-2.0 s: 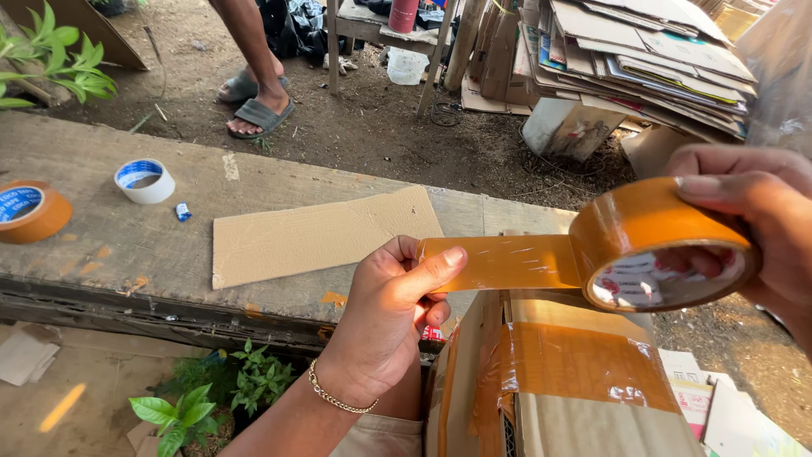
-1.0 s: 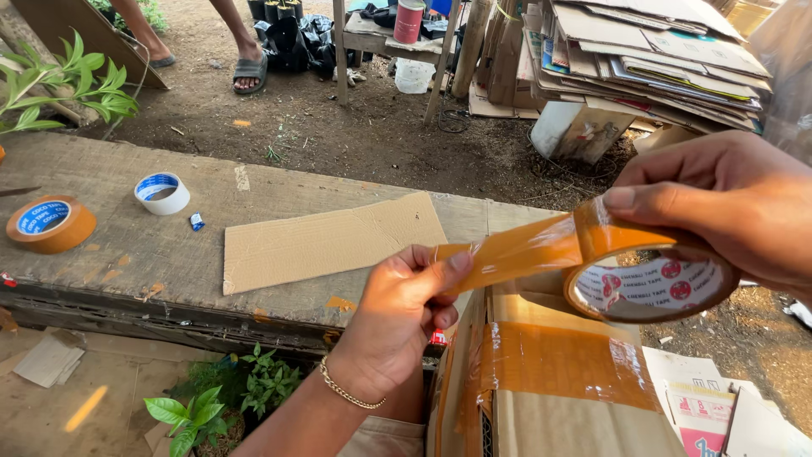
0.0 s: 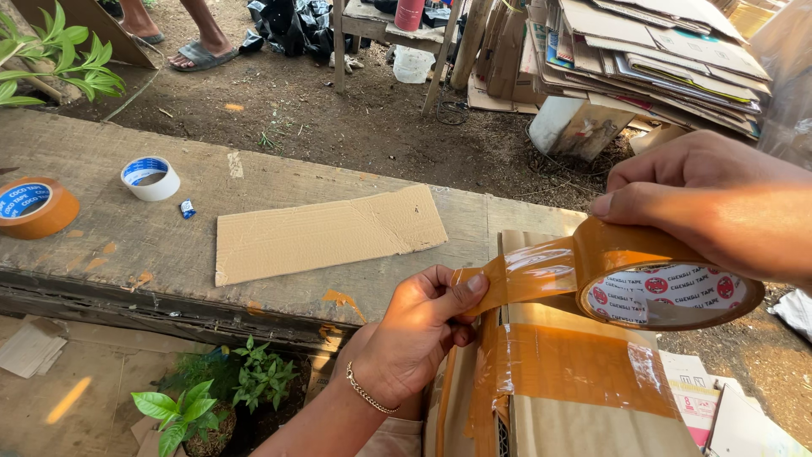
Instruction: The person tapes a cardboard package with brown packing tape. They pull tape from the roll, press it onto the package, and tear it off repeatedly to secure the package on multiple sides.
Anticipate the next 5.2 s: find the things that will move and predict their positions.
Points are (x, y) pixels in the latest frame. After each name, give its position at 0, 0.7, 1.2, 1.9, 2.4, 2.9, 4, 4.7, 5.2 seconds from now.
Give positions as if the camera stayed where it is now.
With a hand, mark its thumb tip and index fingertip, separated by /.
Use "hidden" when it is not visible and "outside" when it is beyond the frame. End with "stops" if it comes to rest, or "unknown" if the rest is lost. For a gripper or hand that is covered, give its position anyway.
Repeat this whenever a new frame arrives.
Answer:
brown packing tape roll with red-and-white core: (667, 275) (673, 272) (686, 259) (660, 276) (671, 284) outside (703, 357) (663, 351) (643, 365)
taped cardboard package: (565, 374) (565, 374) (565, 374) (565, 374) (563, 371) (625, 387) (593, 327) (583, 341) (580, 353)
left hand: (477, 278)/(462, 292) (489, 282)/(482, 309) (485, 291)/(475, 285) (380, 224)/(457, 150) (461, 296)/(482, 235) (586, 345)/(456, 147) (577, 375)/(491, 191) (540, 380)/(597, 316) (538, 373)/(573, 347)
right hand: (585, 208)/(629, 237) (605, 207)/(641, 225) (641, 195)/(659, 205) (584, 201)/(614, 225) (572, 213)/(596, 241) (553, 190)/(578, 226) (614, 311)/(614, 343) (577, 322)/(573, 361) (568, 324)/(563, 362)

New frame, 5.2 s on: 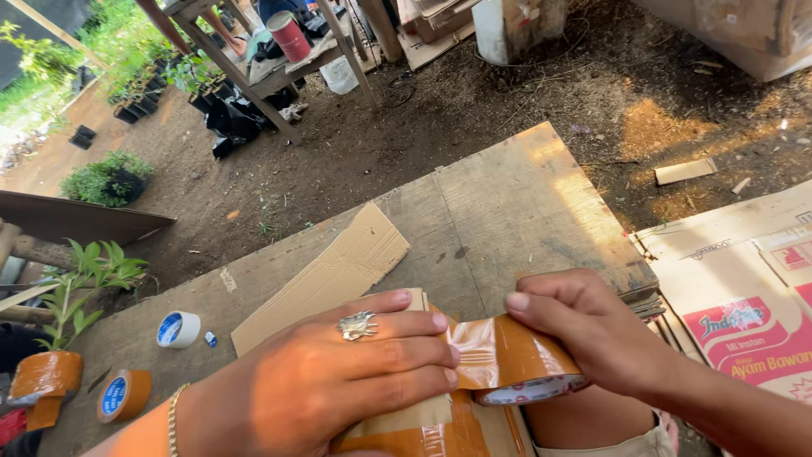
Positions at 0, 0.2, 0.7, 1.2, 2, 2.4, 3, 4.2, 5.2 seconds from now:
brown packing tape roll with red-and-white core: (530, 362) (533, 371) (522, 369) (527, 398) (527, 398) (527, 398) (527, 398) (564, 364) (784, 371)
taped cardboard package: (425, 400) (436, 410) (439, 396) (417, 439) (414, 450) (413, 452) (410, 446) (444, 429) (370, 398)
thin dark cutting blade: (599, 290) (599, 290) (599, 290) (574, 290) (510, 339) (494, 348) (573, 237) (583, 270) (583, 270)
left hand: (394, 440)/(440, 381) (426, 436)/(455, 392) (475, 428)/(465, 408) (442, 453)/(455, 404) outside/(446, 408) outside/(445, 408) outside/(444, 408) outside/(421, 407) outside
right hand: (520, 297)/(534, 339) (485, 287)/(525, 328) (468, 277)/(480, 286) (596, 309)/(560, 287) (524, 316)/(510, 310) (511, 331)/(498, 329) (587, 234)/(575, 221) (517, 352)/(556, 350) outside/(785, 323)

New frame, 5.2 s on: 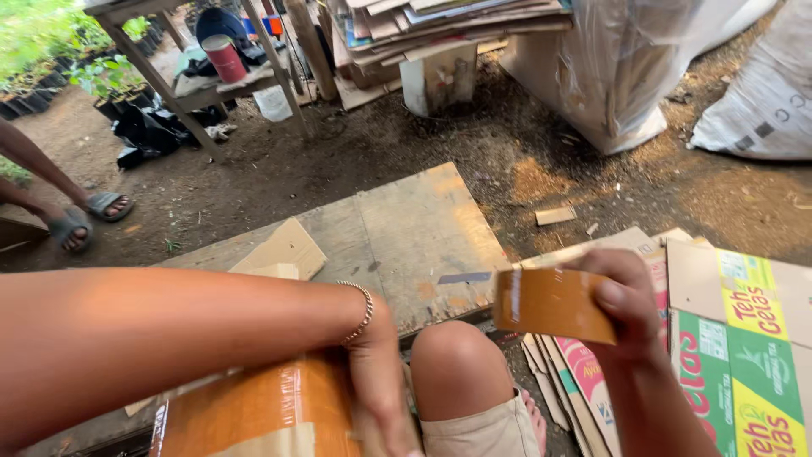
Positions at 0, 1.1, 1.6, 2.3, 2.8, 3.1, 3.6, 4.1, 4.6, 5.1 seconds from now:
brown packing tape roll with red-and-white core: (556, 305) (94, 273) (120, 290) (281, 236) (197, 227) (240, 214) (337, 223) (346, 230) (345, 235) (334, 242)
taped cardboard package: (273, 400) (339, 375) stops
left hand: (415, 456)/(376, 447) (208, 233)/(227, 212) (247, 238)/(258, 223) (261, 207)/(278, 221) (165, 233)/(190, 246) (203, 264)/(193, 282) (229, 315)/(225, 326) (243, 326)/(237, 336) (305, 318)/(305, 330) (330, 328)/(345, 322)
right hand: (608, 290)/(591, 306) (273, 247)/(316, 210) (292, 257)/(340, 226) (345, 180)/(383, 193) (334, 144)/(312, 186) (308, 89)/(352, 168) (348, 156)/(342, 114) (353, 166)/(342, 124) (356, 173)/(346, 132) (344, 181)/(342, 136)

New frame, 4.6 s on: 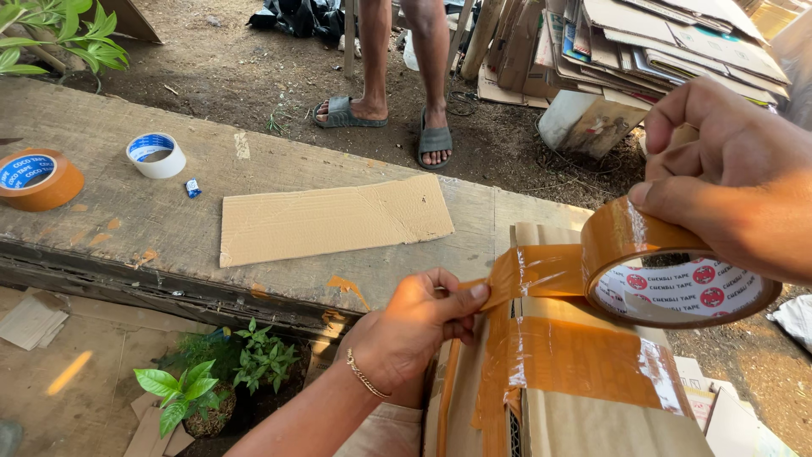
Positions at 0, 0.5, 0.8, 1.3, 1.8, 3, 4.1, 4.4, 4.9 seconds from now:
brown packing tape roll with red-and-white core: (679, 263) (671, 265) (657, 263) (626, 270) (623, 258) (582, 366) (577, 360) (596, 352) (578, 354)
taped cardboard package: (565, 368) (565, 368) (565, 368) (565, 368) (535, 354) (526, 329) (516, 372) (542, 365) (525, 381)
left hand: (479, 288)/(461, 295) (468, 303)/(470, 303) (449, 216)/(449, 166) (495, 287)/(436, 137) (540, 338)/(475, 120) (550, 346)/(549, 233) (573, 376)/(579, 344) (607, 384)/(606, 353) (570, 375)/(570, 361)
right hand: (641, 196)/(654, 153) (627, 197)/(648, 155) (616, 193)/(630, 156) (602, 195)/(604, 171) (636, 225)/(603, 257) (589, 326)/(595, 358) (584, 298)/(583, 337) (582, 281)/(579, 317) (559, 289)/(553, 311)

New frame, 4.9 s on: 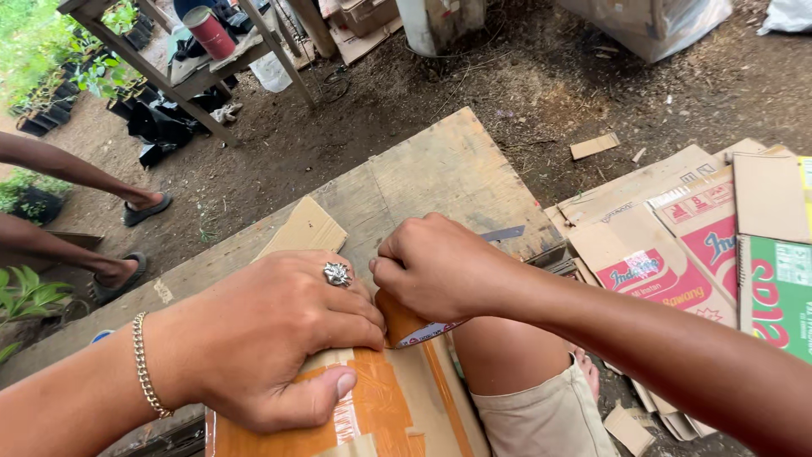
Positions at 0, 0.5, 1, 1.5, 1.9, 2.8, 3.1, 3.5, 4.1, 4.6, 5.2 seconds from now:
brown packing tape roll with red-and-white core: (419, 315) (434, 297) (434, 297) (434, 297) (434, 297) (434, 297) (434, 297) (424, 301) (418, 297) (442, 292) (541, 247)
taped cardboard package: (349, 394) (352, 390) (328, 407) (306, 429) (289, 446) (307, 432) (325, 428) (341, 411) (347, 408) (351, 402) (315, 436)
thin dark cutting blade: (502, 235) (502, 235) (487, 238) (374, 320) (324, 359) (489, 246) (491, 236) (515, 236) stops
left hand: (332, 389)/(368, 353) (374, 386)/(354, 362) (374, 382)/(356, 345) (371, 357)/(348, 352) (374, 345)/(358, 344) (372, 361)/(364, 350) (367, 361)/(374, 348) (348, 364)/(359, 341) (344, 358)/(359, 344) (356, 375)/(359, 350) (431, 432)/(406, 313)
right hand: (374, 266)/(399, 279) (505, 240)/(501, 223) (506, 236)/(511, 222) (521, 249)/(499, 248) (467, 284)/(447, 278) (529, 251)/(516, 205) (494, 224)/(490, 214) (409, 275)/(411, 280) (403, 292)/(407, 289) (427, 291)/(429, 288) (559, 205)/(543, 218)

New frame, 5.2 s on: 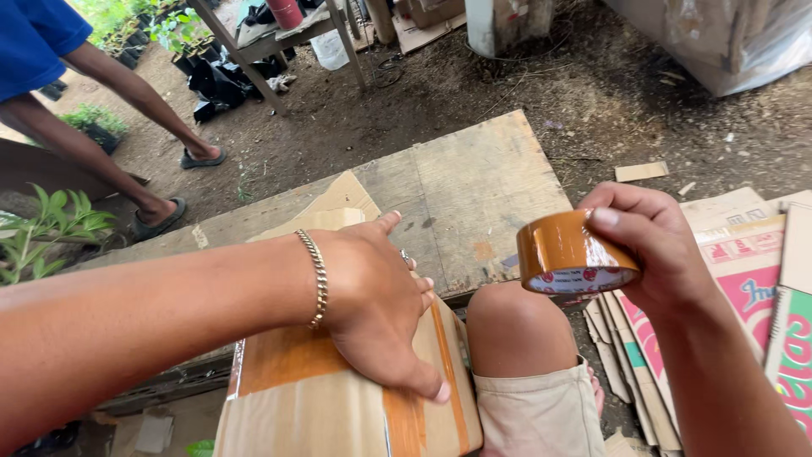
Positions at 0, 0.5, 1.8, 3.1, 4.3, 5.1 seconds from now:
brown packing tape roll with red-and-white core: (577, 253) (610, 254) (311, 305) (671, 260) (715, 263) (726, 267)
taped cardboard package: (345, 374) (332, 397) stops
left hand: (443, 402)/(432, 293) (477, 312)/(473, 299) (219, 272)/(258, 263) (295, 387)/(285, 413) (332, 391)/(323, 418) (378, 388)/(380, 398)
right hand: (603, 215)/(583, 226) (695, 223)/(653, 227) (405, 372)/(386, 230) (686, 203)/(683, 181) (714, 194)/(714, 182) (721, 197)/(721, 188)

